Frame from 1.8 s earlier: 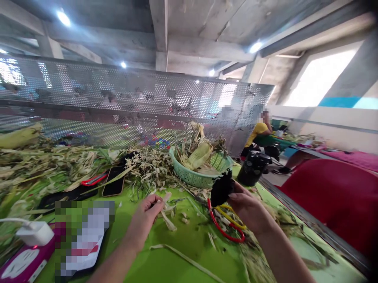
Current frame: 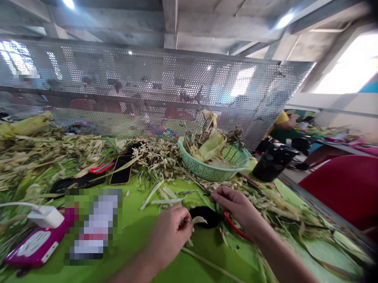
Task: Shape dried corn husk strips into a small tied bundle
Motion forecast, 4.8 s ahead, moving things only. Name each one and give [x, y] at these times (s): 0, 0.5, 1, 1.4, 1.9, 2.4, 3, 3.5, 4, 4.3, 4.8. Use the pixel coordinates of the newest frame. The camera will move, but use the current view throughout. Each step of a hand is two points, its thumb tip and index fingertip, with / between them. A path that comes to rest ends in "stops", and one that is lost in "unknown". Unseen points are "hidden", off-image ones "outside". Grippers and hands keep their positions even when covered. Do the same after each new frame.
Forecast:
dried corn husk strip bundle: [194, 224] [195, 240] [193, 214] [183, 205] [169, 195] [172, 198] [183, 205] [182, 212] [183, 213] [179, 207] [177, 224]
left hand: [191, 222]/[191, 231] [200, 227]/[195, 231] [193, 209]/[193, 214] [184, 199]/[185, 205] [167, 185]/[166, 191] [171, 191]/[170, 196] [182, 198]/[184, 203] [186, 201]/[185, 208] [183, 199]/[182, 204] [182, 196]/[179, 203] [180, 214]/[183, 218]
right hand: [212, 194]/[214, 202] [227, 190]/[228, 191] [200, 210]/[204, 216] [200, 211]/[202, 214] [222, 190]/[219, 189] [178, 193]/[179, 197] [188, 199]/[186, 203] [185, 199]/[186, 204] [185, 200]/[185, 205] [187, 201]/[185, 200] [186, 206]/[186, 211]

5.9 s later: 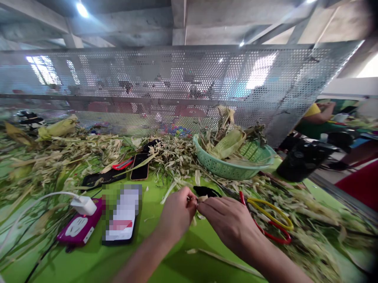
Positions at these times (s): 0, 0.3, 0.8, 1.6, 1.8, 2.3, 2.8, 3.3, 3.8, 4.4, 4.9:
dried corn husk strip bundle: [198, 204] [207, 213] [197, 198] [206, 210] [199, 201] [200, 196] [206, 207] [203, 204] [203, 209] [201, 220] [204, 229]
left hand: [195, 201]/[196, 204] [203, 213]/[205, 216] [196, 192]/[193, 194] [208, 210]/[205, 207] [201, 195]/[196, 195] [191, 195]/[195, 199] [205, 210]/[209, 189] [199, 192]/[202, 188] [202, 198]/[205, 200] [202, 197]/[201, 198] [205, 207]/[203, 205]
right hand: [206, 210]/[202, 217] [209, 199]/[207, 205] [207, 204]/[203, 210] [207, 197]/[205, 199] [206, 199]/[202, 199] [205, 202]/[198, 201] [208, 194]/[206, 194] [208, 196]/[206, 197] [205, 200]/[207, 206] [208, 195]/[209, 199] [205, 201]/[207, 206]

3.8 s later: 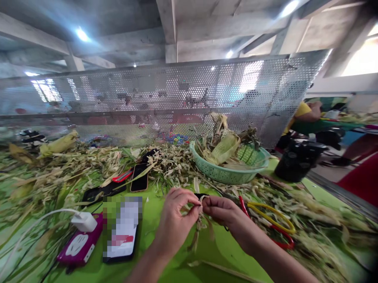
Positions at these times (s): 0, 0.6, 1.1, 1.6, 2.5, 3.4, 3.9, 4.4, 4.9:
dried corn husk strip bundle: [201, 217] [199, 229] [204, 238] [200, 231] [203, 232] [202, 232] [203, 232] [205, 231] [207, 229]
left hand: [199, 206]/[202, 207] [199, 205]/[198, 206] [204, 215]/[202, 213] [201, 206]/[196, 205] [204, 208]/[197, 208] [204, 206]/[197, 207] [203, 209]/[197, 207] [203, 213]/[196, 208] [198, 212]/[198, 209]
right hand: [202, 207]/[205, 214] [205, 203]/[207, 207] [203, 209]/[205, 214] [210, 203]/[210, 206] [208, 211]/[206, 214] [207, 210]/[205, 213] [210, 209]/[208, 213] [207, 209]/[204, 211] [206, 212]/[204, 213]

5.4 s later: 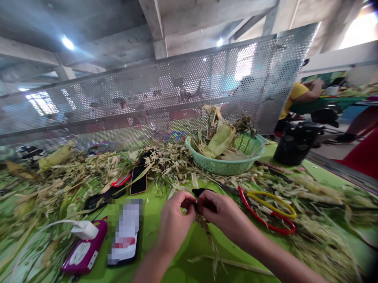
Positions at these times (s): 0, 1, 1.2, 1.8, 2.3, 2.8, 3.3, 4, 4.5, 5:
dried corn husk strip bundle: [204, 223] [204, 219] [205, 216] [201, 213] [202, 211] [197, 211] [200, 213] [206, 220] stops
left hand: [191, 207]/[196, 204] [191, 203]/[196, 202] [190, 199]/[191, 199] [186, 195]/[187, 195] [191, 196]/[192, 196] [191, 194]/[190, 197] [194, 202]/[195, 200] [195, 206]/[195, 206] [196, 207]/[198, 204] [197, 206]/[197, 203]
right hand: [205, 209]/[200, 210] [202, 202]/[202, 204] [206, 198]/[207, 200] [202, 192]/[202, 195] [201, 193]/[204, 197] [200, 197]/[205, 202] [200, 196]/[202, 200] [201, 201]/[199, 204] [200, 205]/[198, 208] [200, 204]/[195, 204]

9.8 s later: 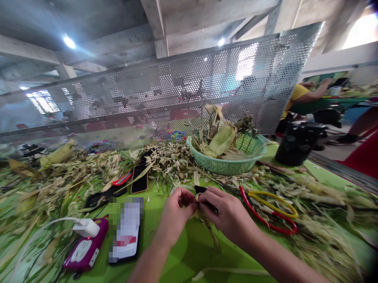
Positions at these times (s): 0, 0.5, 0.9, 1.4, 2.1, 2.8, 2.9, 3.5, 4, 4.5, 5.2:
dried corn husk strip bundle: [204, 218] [204, 218] [204, 216] [205, 218] [200, 210] [206, 215] [207, 215] [200, 213] [204, 213] [202, 212] [207, 218]
left hand: [198, 204]/[194, 199] [192, 205]/[194, 199] [194, 201]/[196, 196] [199, 203]/[194, 196] [186, 199]/[187, 193] [196, 204]/[197, 202] [198, 204]/[196, 203] [193, 197]/[192, 202] [200, 200]/[200, 200] [202, 203]/[201, 204] [205, 205]/[203, 205]
right hand: [204, 202]/[200, 207] [203, 203]/[198, 205] [204, 200]/[202, 203] [203, 200]/[200, 204] [208, 189]/[211, 196] [206, 189]/[207, 195] [207, 189]/[207, 194] [207, 190]/[210, 198] [207, 190]/[208, 197] [197, 201]/[200, 202] [202, 196]/[207, 197]

